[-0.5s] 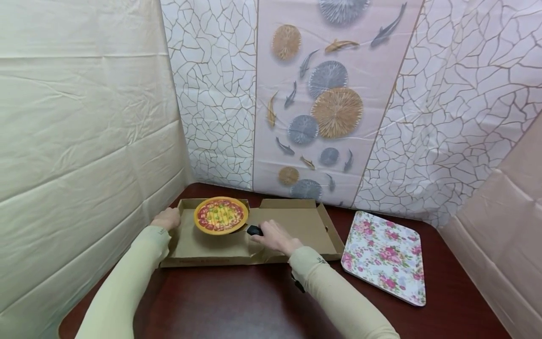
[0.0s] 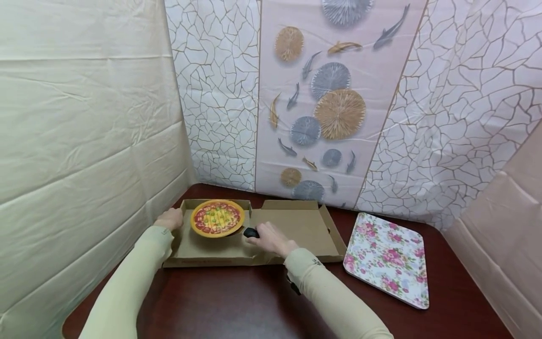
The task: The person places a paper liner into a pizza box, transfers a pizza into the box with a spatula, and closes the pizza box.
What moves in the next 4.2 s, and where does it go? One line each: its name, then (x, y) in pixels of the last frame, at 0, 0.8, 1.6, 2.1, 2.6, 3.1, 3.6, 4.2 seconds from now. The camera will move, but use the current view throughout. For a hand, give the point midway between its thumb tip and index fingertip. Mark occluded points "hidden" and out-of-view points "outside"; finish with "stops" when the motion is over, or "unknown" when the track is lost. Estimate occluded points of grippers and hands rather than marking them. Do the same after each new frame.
toy pizza: (218, 218) (213, 223) (207, 226) stops
metal spatula with black handle: (246, 232) (241, 235) (235, 236) (234, 237) (233, 236) (235, 231) stops
right hand: (259, 239) (255, 242) (249, 241) (248, 242) (247, 241) (248, 235) stops

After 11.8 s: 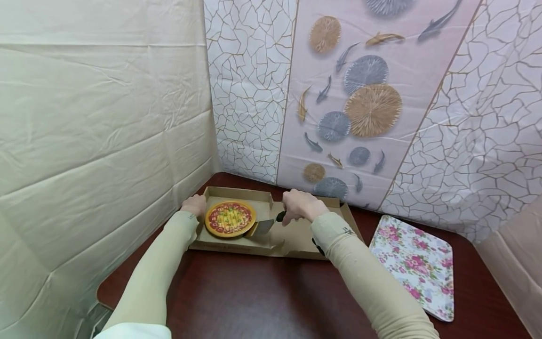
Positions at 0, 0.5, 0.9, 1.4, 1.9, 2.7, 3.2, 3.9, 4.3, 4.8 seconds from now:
metal spatula with black handle: (277, 218) (283, 219) (282, 219) (281, 220) (286, 219) (299, 219) (305, 215) (316, 215) (323, 215) (332, 215)
right hand: (291, 221) (296, 223) (295, 223) (295, 225) (300, 225) (314, 226) (319, 223) (330, 223) (337, 224) (345, 224)

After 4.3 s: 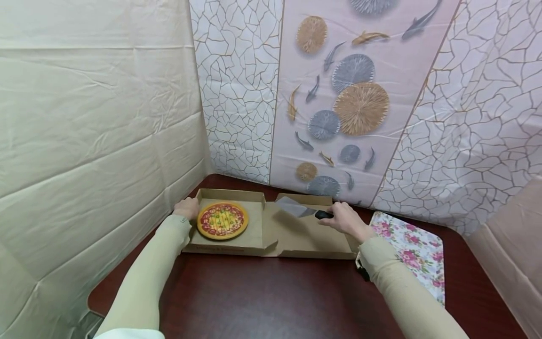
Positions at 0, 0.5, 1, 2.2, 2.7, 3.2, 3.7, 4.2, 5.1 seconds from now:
metal spatula with black handle: (315, 214) (323, 213) (331, 214) (349, 217) (359, 220) (365, 222) (374, 226) (383, 231) (402, 241)
right hand: (328, 222) (337, 221) (342, 223) (363, 226) (370, 228) (376, 232) (382, 234) (393, 241) (411, 253)

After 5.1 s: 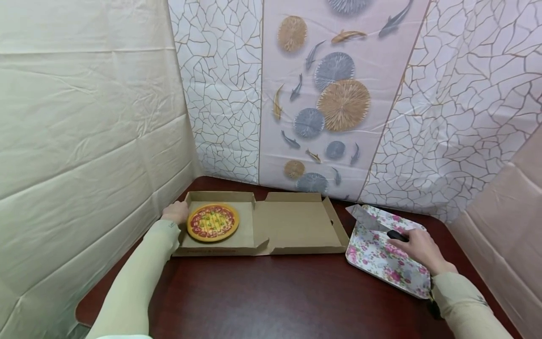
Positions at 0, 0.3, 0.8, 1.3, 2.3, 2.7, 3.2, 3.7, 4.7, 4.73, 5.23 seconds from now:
metal spatula with black handle: (388, 233) (393, 236) (399, 241) (400, 245) (402, 251) (401, 251) (401, 254) (370, 230) stops
right hand: (397, 244) (401, 247) (407, 253) (408, 255) (412, 258) (411, 259) (411, 264) (382, 239) (352, 230) (352, 229) (356, 219)

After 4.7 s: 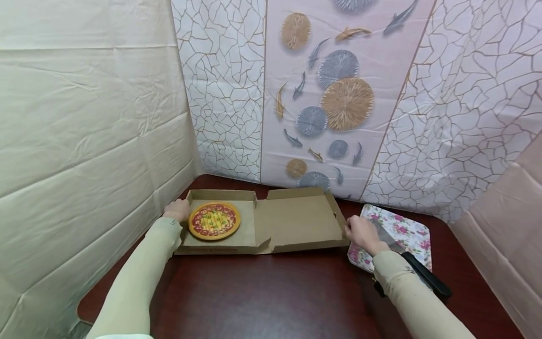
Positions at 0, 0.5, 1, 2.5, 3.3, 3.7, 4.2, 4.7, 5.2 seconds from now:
toy pizza: (214, 220) (217, 221) (221, 226) (230, 231) (233, 233) (237, 236) (245, 241) (257, 244) (267, 247)
cardboard pizza box: (261, 222) (264, 222) (267, 222) (272, 221) (275, 221) (276, 221) (279, 223) (284, 224) (288, 224)
left hand: (195, 207) (195, 211) (199, 204) (203, 219) (206, 210) (209, 218) (218, 223) (228, 234) (242, 228)
right hand: (355, 229) (359, 219) (358, 209) (353, 186) (354, 183) (349, 177) (345, 171) (341, 167) (341, 166)

